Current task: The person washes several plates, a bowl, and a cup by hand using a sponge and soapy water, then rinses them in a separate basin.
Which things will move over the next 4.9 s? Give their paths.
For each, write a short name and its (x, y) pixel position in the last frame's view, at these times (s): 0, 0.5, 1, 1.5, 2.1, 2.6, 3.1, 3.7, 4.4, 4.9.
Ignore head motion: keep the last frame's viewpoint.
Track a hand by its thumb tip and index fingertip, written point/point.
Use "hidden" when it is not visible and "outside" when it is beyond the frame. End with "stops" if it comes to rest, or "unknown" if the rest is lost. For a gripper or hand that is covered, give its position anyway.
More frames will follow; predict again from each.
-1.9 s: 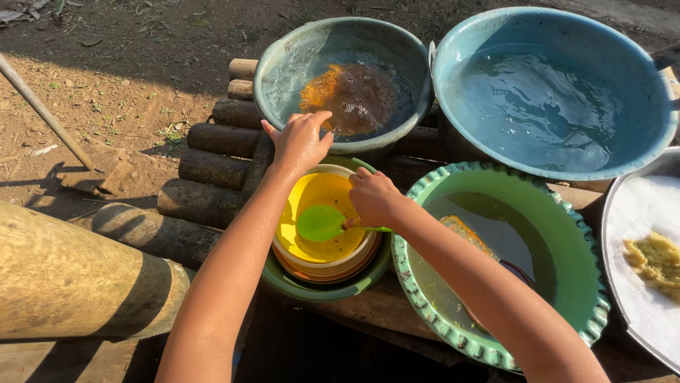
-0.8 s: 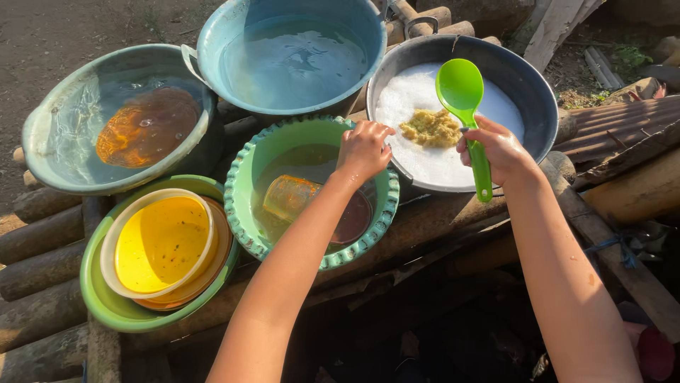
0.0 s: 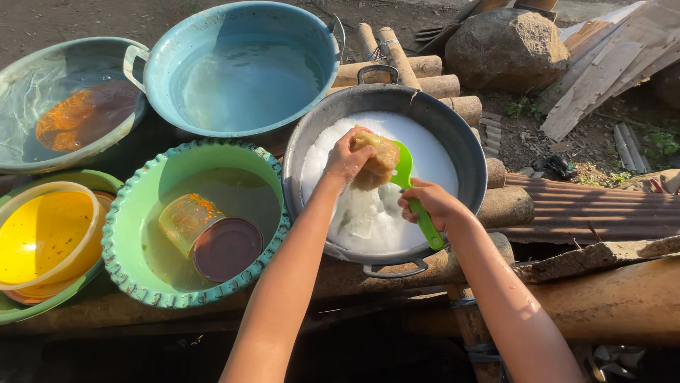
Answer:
green plastic ladle: (407, 186) (432, 194) (427, 153) (415, 166) (421, 138) (427, 187) (415, 162) (429, 134) (433, 150) (421, 133)
yellow sponge: (374, 157) (414, 140) (354, 164) (404, 115) (366, 159) (431, 109) (384, 112) (405, 134) (410, 194) (426, 112)
left hand: (373, 151)/(368, 134) (406, 135)/(394, 120) (366, 177)/(353, 169) (407, 119)/(386, 105) (380, 167)/(360, 158) (425, 128)/(403, 109) (377, 125)/(366, 113) (402, 139)/(379, 107) (391, 205)/(392, 187) (432, 126)/(411, 100)
right hand: (404, 192)/(397, 186) (403, 176)/(402, 176) (439, 177)/(439, 163) (425, 183)/(422, 172) (428, 167)/(435, 154) (404, 159)/(398, 162) (416, 181)/(404, 172) (435, 166)/(439, 147) (447, 177)/(445, 157) (430, 161)/(433, 150)

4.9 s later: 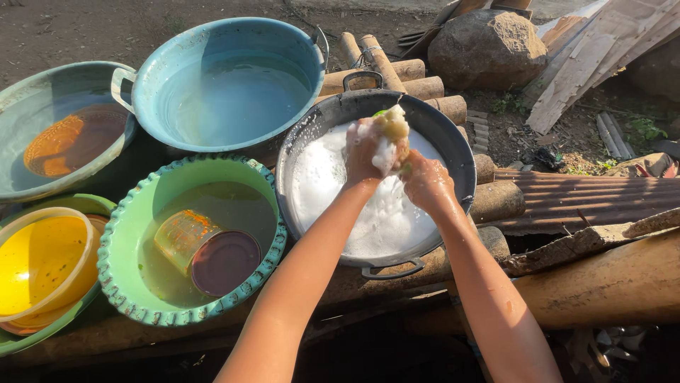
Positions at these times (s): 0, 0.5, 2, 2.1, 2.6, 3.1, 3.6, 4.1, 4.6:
green plastic ladle: (395, 149) (392, 179) (355, 112) (331, 109) (285, 115) (249, 100) stops
yellow sponge: (391, 130) (355, 150) (355, 186) stops
yellow bowl nested in cream bowl: (40, 264) (40, 264) (40, 264) (40, 264) (109, 243) (15, 225) (44, 222) (21, 224) (26, 227)
brown-rimmed beige plate: hidden hidden hidden hidden hidden (122, 251) (173, 247) (175, 240) (179, 240)
left hand: (408, 142)/(388, 116) (363, 147)/(351, 151) (328, 178)/(326, 161) (272, 173)/(270, 156) (86, 274)/(50, 275) outside (46, 269)/(45, 276) (41, 273)/(36, 278) (42, 272)/(33, 276)
right hand: (406, 177)/(410, 166) (413, 203)/(414, 189) (356, 111)/(350, 115) (335, 100)/(327, 112) (297, 79)/(298, 103) (191, 154)/(188, 138) (197, 223)/(200, 205) (189, 227)/(213, 209) (203, 225)/(217, 200)

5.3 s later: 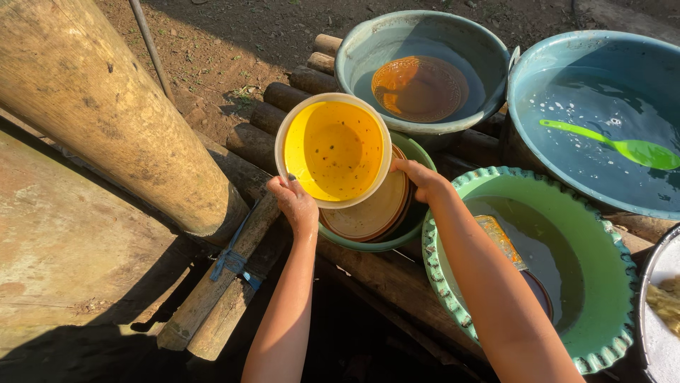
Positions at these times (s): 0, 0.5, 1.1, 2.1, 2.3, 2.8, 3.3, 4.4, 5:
yellow bowl nested in cream bowl: (334, 150) (323, 145) (305, 139) (282, 128) (262, 112) (338, 135) (351, 187) stops
brown-rimmed beige plate: (367, 199) (367, 191) (364, 183) (366, 173) (374, 164) (504, 185) (545, 230) (544, 249) (526, 232)
cream plate: hidden hidden hidden hidden (440, 144) (592, 202) (641, 248) (625, 209) (589, 178)
left hand: (295, 180)/(290, 180) (289, 181)/(285, 181) (278, 185)/(275, 182) (263, 178)/(260, 178) (250, 168)/(248, 170) (289, 162)/(281, 159) (440, 270)/(436, 236) (492, 214)/(468, 180) (465, 202)/(446, 185)
right hand: (393, 168)/(386, 171) (392, 181)/(394, 166) (396, 174)/(396, 161) (404, 168)/(405, 151) (419, 166)/(422, 154) (550, 216)/(545, 208) (597, 260)/(597, 250) (594, 254)/(606, 233) (610, 207)/(603, 191)

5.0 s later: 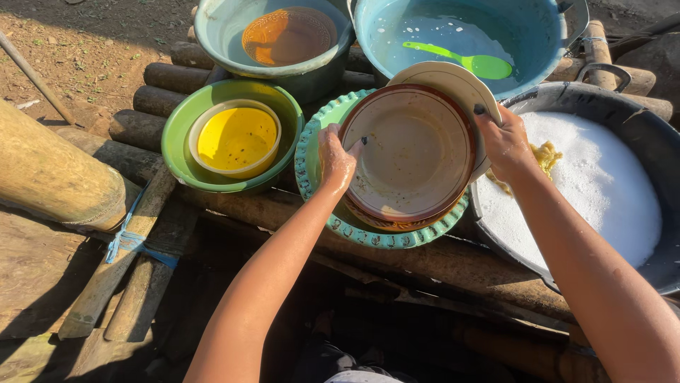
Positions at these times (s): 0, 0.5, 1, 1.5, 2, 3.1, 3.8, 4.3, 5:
yellow sponge: (542, 161) (542, 161) (542, 161) (542, 161) (542, 161) (542, 161) (486, 191) (590, 197) (578, 161)
brown-rimmed beige plate: (407, 153) (394, 173) (398, 178) (394, 182) (406, 154) (508, 109) (591, 216) (582, 184) (578, 221)
amber patterned plate: (402, 222) (398, 183) (393, 136) (393, 136) (393, 136) (390, 185) (377, 189) stops
cream plate: (452, 96) (446, 106) (410, 108) (404, 125) stops
left hand: (362, 142)/(342, 128) (357, 154)/(351, 139) (360, 162)/(360, 147) (373, 160)/(373, 149) (348, 125)/(348, 121) (384, 159)/(376, 159) (483, 190)/(481, 167) (577, 233)/(567, 198) (557, 177)/(547, 162)
right hand: (472, 118)/(468, 106) (481, 99)/(477, 80) (441, 118)/(438, 95) (452, 149)/(449, 137) (471, 137)/(460, 141) (569, 107)/(573, 67) (657, 218)/(646, 207) (615, 211)/(595, 206) (614, 208)/(602, 200)

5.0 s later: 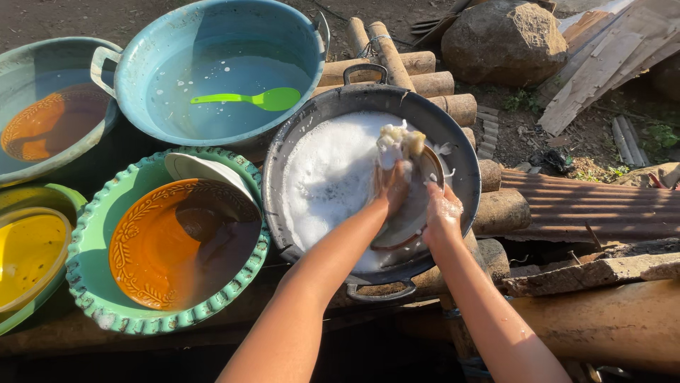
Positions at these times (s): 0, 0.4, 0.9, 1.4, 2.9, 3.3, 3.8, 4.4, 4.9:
yellow sponge: (401, 146) (386, 206) (360, 185) (388, 211) (420, 159) (402, 205) (373, 192) (330, 173) (374, 76)
brown-rimmed beige plate: (412, 199) (413, 176) (406, 184) (403, 183) (425, 199) (413, 185) (394, 138) (423, 159) (400, 155)
left hand: (400, 161)/(391, 150) (384, 213)/(385, 224) (358, 220)/(372, 208) (387, 223)/(391, 219) (422, 183)/(419, 167) (415, 206)/(408, 197) (353, 119)/(364, 117) (350, 166)/(344, 145) (390, 94)/(384, 95)
right hand: (430, 180)/(424, 174) (434, 178)/(429, 169) (434, 177)/(430, 169) (429, 179)/(427, 168) (434, 185)/(428, 178) (429, 175)/(429, 164) (447, 139)/(440, 137) (459, 139)/(452, 144) (440, 139)/(431, 140)

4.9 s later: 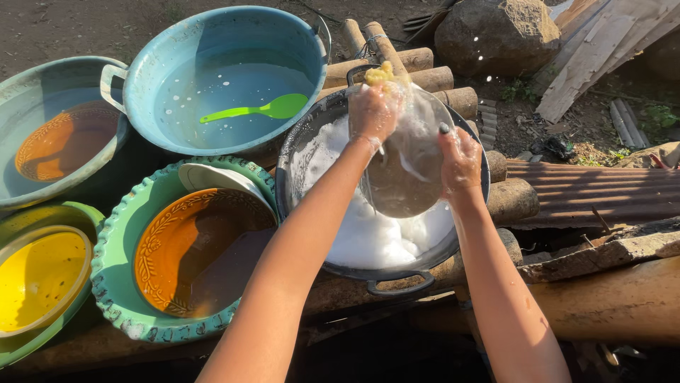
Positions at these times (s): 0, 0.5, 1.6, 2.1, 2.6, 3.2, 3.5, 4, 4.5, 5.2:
yellow sponge: (380, 78) (388, 133) (355, 86) (353, 158) (399, 159) (397, 144) (396, 137) (402, 122) (372, 197) hidden
brown-rimmed beige plate: (409, 152) (418, 157) (405, 145) (428, 137) (419, 154) (412, 178) (416, 187) (411, 160) (427, 116) (313, 111)
amber patterned plate: (205, 252) (205, 252) (205, 252) (205, 252) (205, 252) (205, 252) (205, 252) (205, 252) (205, 252) (242, 245)
left hand: (396, 94)/(389, 96) (397, 130)/(390, 133) (378, 85)/(365, 98) (362, 135)/(360, 138) (410, 178)/(402, 157) (389, 223)/(379, 206) (416, 154)/(403, 130) (413, 119)/(409, 112) (384, 198)/(372, 184) (224, 218)/(210, 209)
right hand: (447, 135)/(438, 136) (453, 138)/(442, 138) (459, 128)/(444, 129) (484, 143)/(473, 133) (459, 125)/(429, 136) (423, 156)/(419, 156) (436, 159)/(429, 159) (443, 149)/(441, 137) (470, 117)/(468, 104) (330, 83)/(334, 84)

